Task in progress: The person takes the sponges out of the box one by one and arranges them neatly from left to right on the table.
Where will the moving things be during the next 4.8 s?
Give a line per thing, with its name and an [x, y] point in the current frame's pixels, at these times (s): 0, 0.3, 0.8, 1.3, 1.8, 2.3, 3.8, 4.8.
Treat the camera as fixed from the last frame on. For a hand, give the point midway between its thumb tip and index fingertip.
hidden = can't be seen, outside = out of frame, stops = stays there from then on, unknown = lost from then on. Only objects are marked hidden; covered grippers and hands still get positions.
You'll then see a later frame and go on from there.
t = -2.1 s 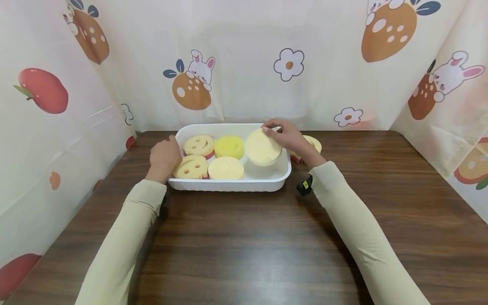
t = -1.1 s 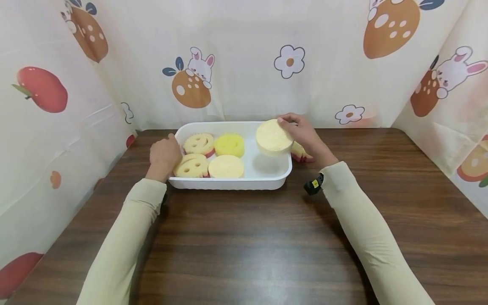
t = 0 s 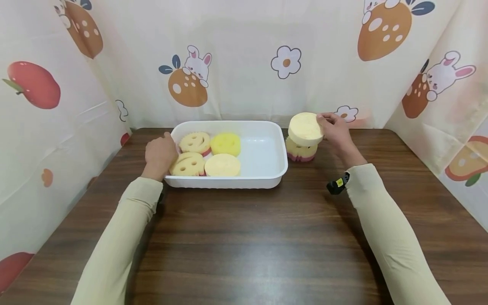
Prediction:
pale yellow round sponge: [305, 129] [312, 130] [319, 131] [328, 135] [334, 136] [336, 139] [335, 147] [333, 148]
right hand: [320, 114] [326, 116] [337, 118] [345, 123] [349, 125] [355, 127] [350, 137] [348, 136]

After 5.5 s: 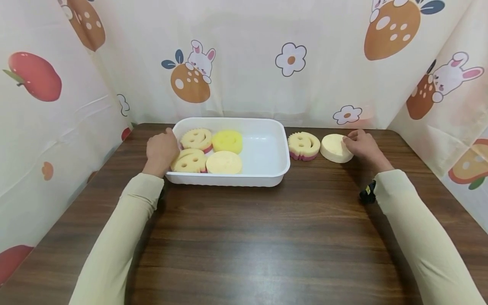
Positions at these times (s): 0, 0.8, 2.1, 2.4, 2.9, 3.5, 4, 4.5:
right hand: [351, 135] [343, 128] [327, 116] [324, 116] [318, 113] [307, 109] [298, 105] [294, 105]

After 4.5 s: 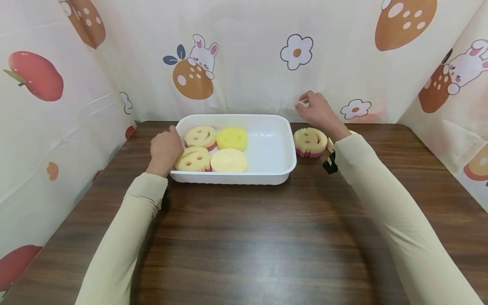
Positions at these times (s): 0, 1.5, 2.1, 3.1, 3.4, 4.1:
right hand: [300, 100] [272, 95] [264, 92] [248, 98] [246, 101] [242, 106]

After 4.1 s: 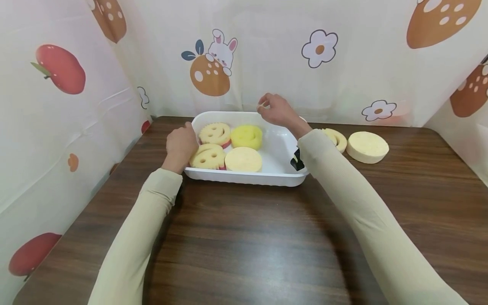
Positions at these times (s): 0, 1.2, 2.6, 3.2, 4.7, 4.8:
right hand: [260, 104] [252, 117] [248, 129] [249, 128] [249, 123] [250, 123]

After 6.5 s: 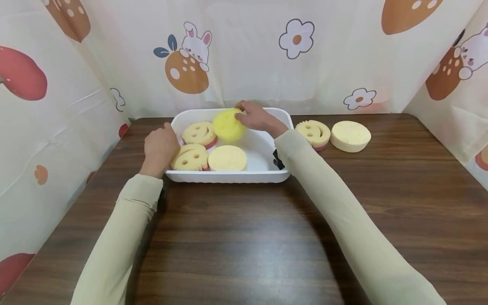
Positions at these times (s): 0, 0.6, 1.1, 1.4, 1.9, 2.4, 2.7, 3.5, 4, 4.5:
bright yellow smiley sponge: [230, 125] [232, 124] [236, 118] [235, 114] [235, 106] [245, 100] [251, 99] [273, 99] [291, 98] [307, 102]
right hand: [235, 111] [236, 109] [243, 105] [242, 100] [243, 91] [254, 86] [261, 85] [285, 85] [303, 84] [321, 85]

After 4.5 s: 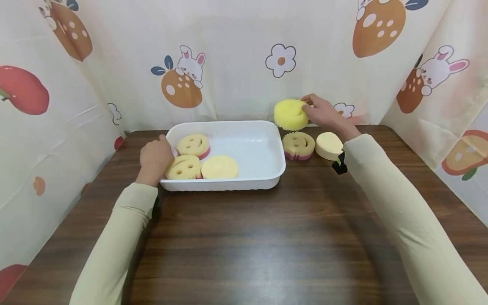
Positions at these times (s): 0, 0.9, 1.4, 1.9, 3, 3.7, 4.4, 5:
bright yellow smiley sponge: [291, 114] [310, 122] [317, 122] [325, 121] [344, 127] [356, 131] [365, 133] [367, 136]
right hand: [303, 100] [322, 108] [331, 108] [339, 108] [357, 115] [371, 117] [381, 121] [384, 123]

